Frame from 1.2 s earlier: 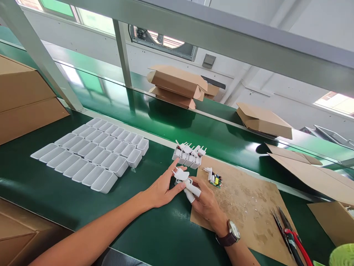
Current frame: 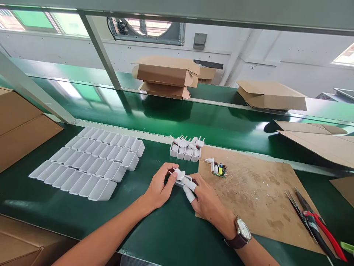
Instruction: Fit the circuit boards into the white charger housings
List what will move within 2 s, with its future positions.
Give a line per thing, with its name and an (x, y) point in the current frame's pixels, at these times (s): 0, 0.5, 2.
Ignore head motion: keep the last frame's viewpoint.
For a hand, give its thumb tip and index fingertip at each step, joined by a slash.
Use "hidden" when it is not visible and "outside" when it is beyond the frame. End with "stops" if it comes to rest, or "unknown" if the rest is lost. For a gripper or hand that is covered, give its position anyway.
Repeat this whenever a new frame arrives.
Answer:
white charger housing with circuit board and plug cap: (181, 178) (181, 179) (161, 154)
left hand: (174, 173)/(178, 168) (174, 172)/(177, 165) (164, 160)/(154, 143)

